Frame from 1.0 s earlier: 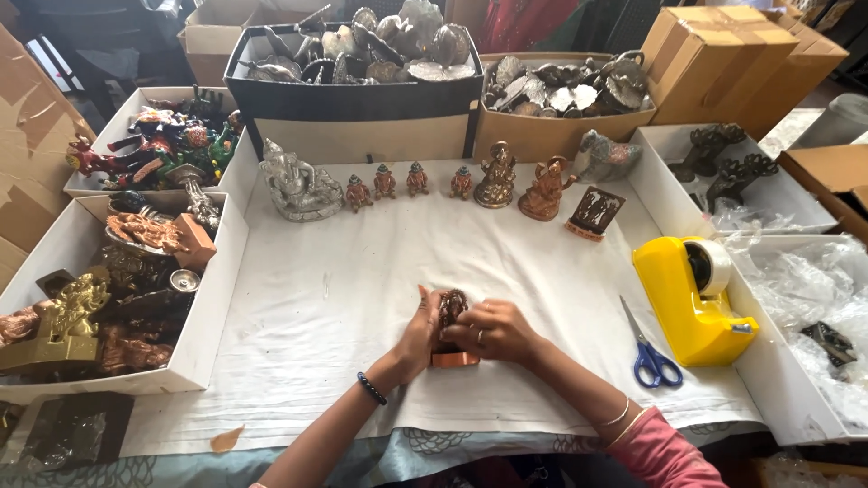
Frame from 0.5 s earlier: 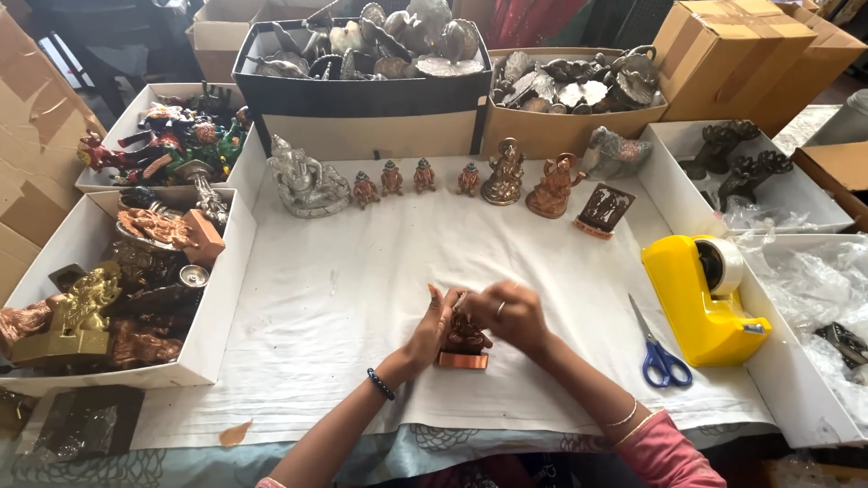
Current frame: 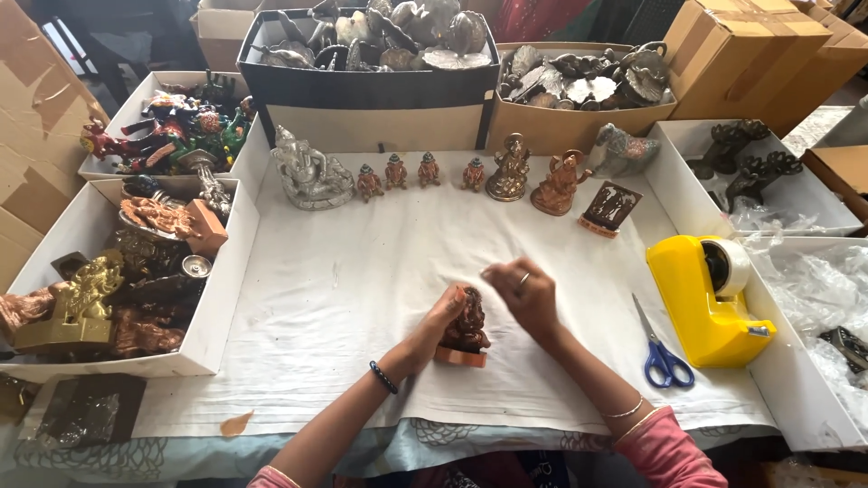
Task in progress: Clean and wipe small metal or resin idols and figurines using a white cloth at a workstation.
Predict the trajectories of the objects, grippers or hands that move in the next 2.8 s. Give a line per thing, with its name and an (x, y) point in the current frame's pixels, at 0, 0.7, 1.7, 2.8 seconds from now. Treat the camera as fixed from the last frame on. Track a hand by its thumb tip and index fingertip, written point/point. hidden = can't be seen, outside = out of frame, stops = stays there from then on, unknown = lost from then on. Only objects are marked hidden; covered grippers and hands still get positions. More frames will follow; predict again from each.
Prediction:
dark copper idol with rectangular base: (465, 329) (440, 328) (444, 338) (445, 334)
small white wiping cloth: hidden (432, 337) (459, 317) (454, 330)
left hand: (453, 288)/(478, 303) (441, 291)/(480, 272) (453, 296)/(483, 284) (455, 294)/(474, 283)
right hand: (486, 282)/(484, 279) (451, 345)/(437, 331) (465, 329)/(456, 320) (464, 328)/(461, 327)

